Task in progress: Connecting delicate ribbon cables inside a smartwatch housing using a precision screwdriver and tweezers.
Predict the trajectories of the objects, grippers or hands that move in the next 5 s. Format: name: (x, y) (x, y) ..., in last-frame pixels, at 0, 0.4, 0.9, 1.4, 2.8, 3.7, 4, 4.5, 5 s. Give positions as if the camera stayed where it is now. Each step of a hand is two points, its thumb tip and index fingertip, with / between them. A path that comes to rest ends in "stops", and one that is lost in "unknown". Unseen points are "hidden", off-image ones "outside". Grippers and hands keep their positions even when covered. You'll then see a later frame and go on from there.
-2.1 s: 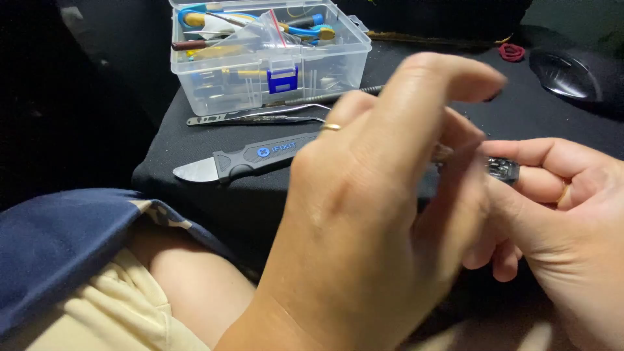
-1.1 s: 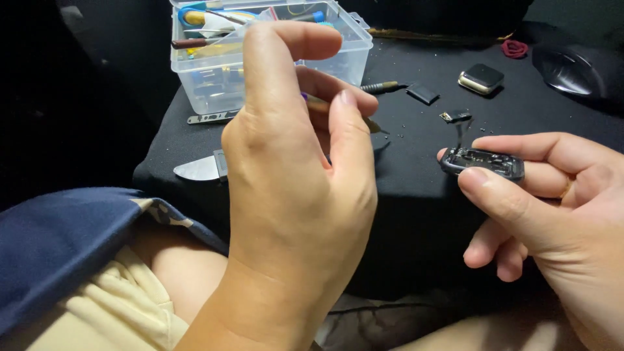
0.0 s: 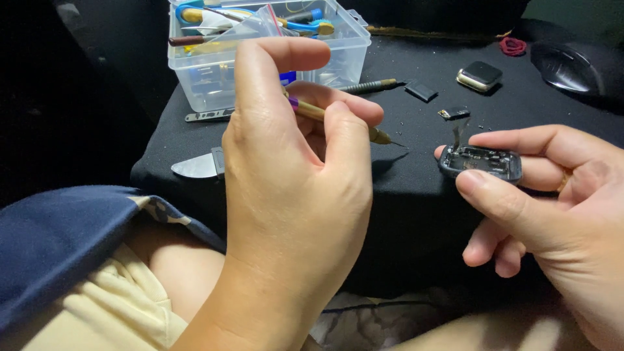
gold precision screwdriver: (338, 120) (342, 119) (371, 124) (377, 129) (362, 116) (380, 111) (429, 118) (445, 125) (448, 123)
open black smartwatch housing: (481, 164) (491, 146) (479, 157) (480, 154) (484, 165) (488, 170) (493, 171) (500, 167) (491, 166)
left hand: (330, 107)/(320, 61) (322, 100)/(310, 60) (358, 89)/(343, 74) (366, 94)/(353, 79) (344, 75)/(331, 63) (372, 77)/(354, 54) (426, 95)/(404, 69) (444, 108)/(421, 86) (460, 110)/(440, 88)
right hand: (463, 175)/(470, 141) (503, 157)/(487, 140) (472, 176)/(465, 157) (467, 173)/(470, 169) (462, 181)/(466, 157) (478, 182)/(489, 151) (481, 181)/(486, 155) (489, 174)/(485, 158) (494, 170)/(483, 158)

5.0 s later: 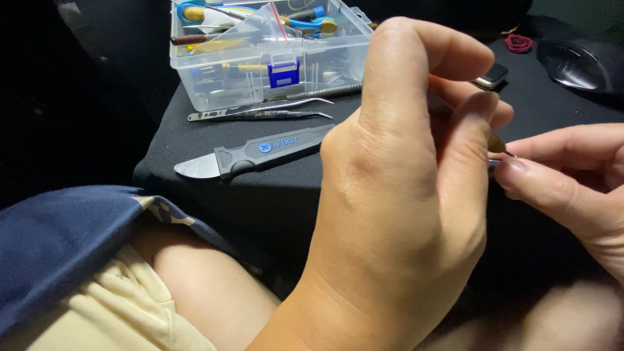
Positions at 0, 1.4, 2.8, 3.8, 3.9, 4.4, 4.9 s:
gold precision screwdriver: (453, 119) hidden hidden (413, 134) (413, 138) (404, 148) (410, 163)
open black smartwatch housing: (495, 163) (491, 169) (487, 167) (486, 169) (486, 169) (488, 172) (488, 175)
left hand: (467, 106)/(446, 83) (498, 97)/(480, 83) (466, 103)/(449, 98) (447, 135)/(452, 105) (453, 137)/(449, 111) (452, 138)/(431, 156) (445, 155)/(434, 160)
right hand: (499, 167)/(488, 155) (496, 172)/(492, 160) (493, 171)/(489, 159) (488, 172)/(486, 160) (489, 173)/(487, 162) (484, 182)/(484, 161) (484, 191)/(486, 164)

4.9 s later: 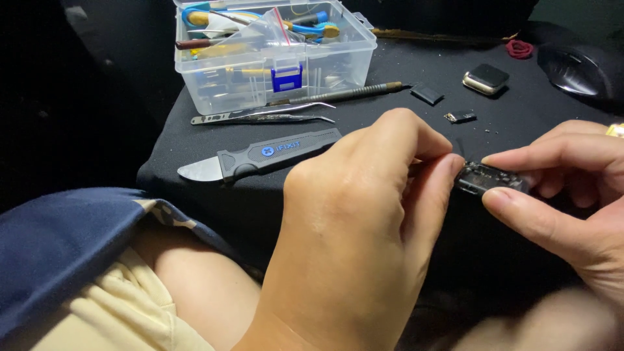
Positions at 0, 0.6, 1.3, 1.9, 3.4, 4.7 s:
open black smartwatch housing: (490, 180) (478, 186) (478, 186) (478, 186) (482, 179) (483, 179)
left hand: (448, 160)/(438, 165) (426, 140)/(429, 153) (431, 143)/(433, 162) (426, 136)/(428, 154) (449, 146)/(427, 164) (452, 145)/(426, 164)
right hand: (487, 196)/(488, 169) (504, 173)/(502, 145) (505, 177)/(512, 166) (506, 185)/(503, 144) (462, 184)/(483, 169) (460, 191)/(483, 169)

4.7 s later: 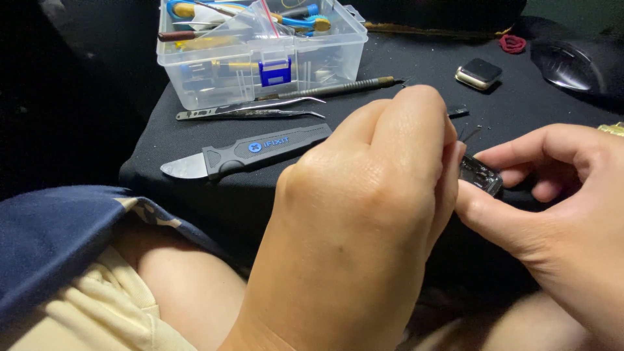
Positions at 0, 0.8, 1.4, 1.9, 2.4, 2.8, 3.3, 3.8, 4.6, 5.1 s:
gold precision screwdriver: hidden (408, 148) (395, 154) (394, 155) (393, 153) (393, 153) (394, 153) (392, 151) (405, 143) hidden
open black smartwatch housing: (476, 175) (471, 170) (463, 168) (463, 168) (463, 168) (463, 168) (463, 168) (463, 168) (498, 176) (509, 178)
left hand: (444, 141)/(416, 160) (435, 136)/(417, 141) (406, 128)/(405, 154) (406, 130)/(403, 156) (405, 126)/(402, 153) (402, 124)/(400, 153) (402, 128)/(400, 154) (401, 125)/(399, 149) (395, 140)/(388, 157) (415, 155)/(402, 167)
right hand: (453, 188)/(476, 166) (451, 186)/(476, 157) (491, 173)/(502, 145) (493, 172)/(505, 158) (491, 171)/(504, 162) (491, 172)/(503, 162) (489, 172)/(501, 165) (489, 186)/(505, 134) (488, 196)/(483, 164) (491, 197)/(487, 166)

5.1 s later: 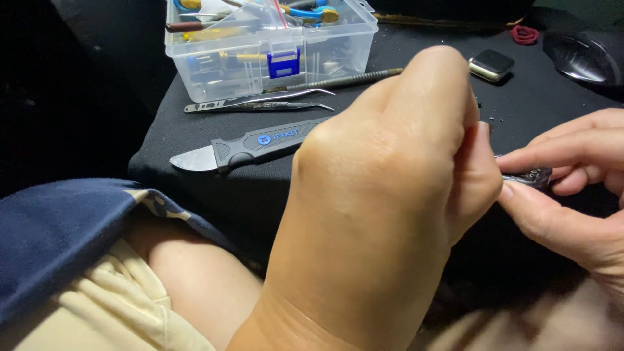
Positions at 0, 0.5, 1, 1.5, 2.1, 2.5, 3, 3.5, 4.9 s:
open black smartwatch housing: (522, 175) (525, 176) (527, 176) (526, 177) (519, 181) (514, 178) (511, 179) (513, 179) (508, 180)
left hand: (430, 151)/(416, 163) (435, 153)/(419, 161) (444, 154)/(424, 157) (450, 156)/(429, 149) (453, 150)/(431, 136) (474, 142)/(448, 122) (473, 151)/(447, 125) (490, 148)/(465, 112) (470, 160)/(486, 104)

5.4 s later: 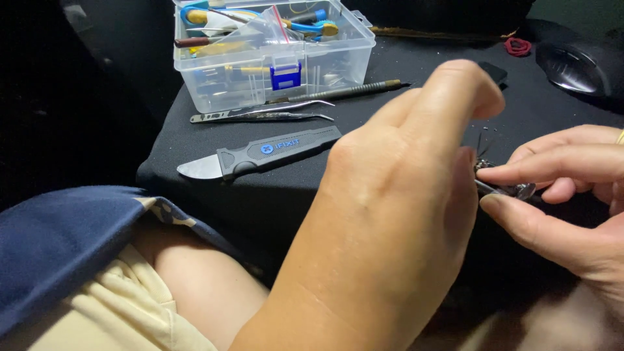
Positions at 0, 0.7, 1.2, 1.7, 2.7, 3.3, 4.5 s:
gold precision screwdriver: hidden (334, 128) (323, 108) (345, 100) (410, 131) (412, 129) (411, 137)
open black smartwatch housing: (504, 185) (480, 173) (471, 165) (459, 160) stops
left hand: (446, 164)/(481, 109) (364, 115)/(378, 69) (329, 94)/(345, 52) (342, 80)/(358, 48) (382, 98)/(387, 60) (399, 100)/(404, 58) (375, 162)/(375, 148)
right hand: (485, 206)/(481, 174) (485, 209)/(493, 184) (474, 193)/(493, 156) (459, 173)/(488, 139) (499, 161)/(505, 151) (502, 159)/(507, 153) (499, 170)/(503, 152)

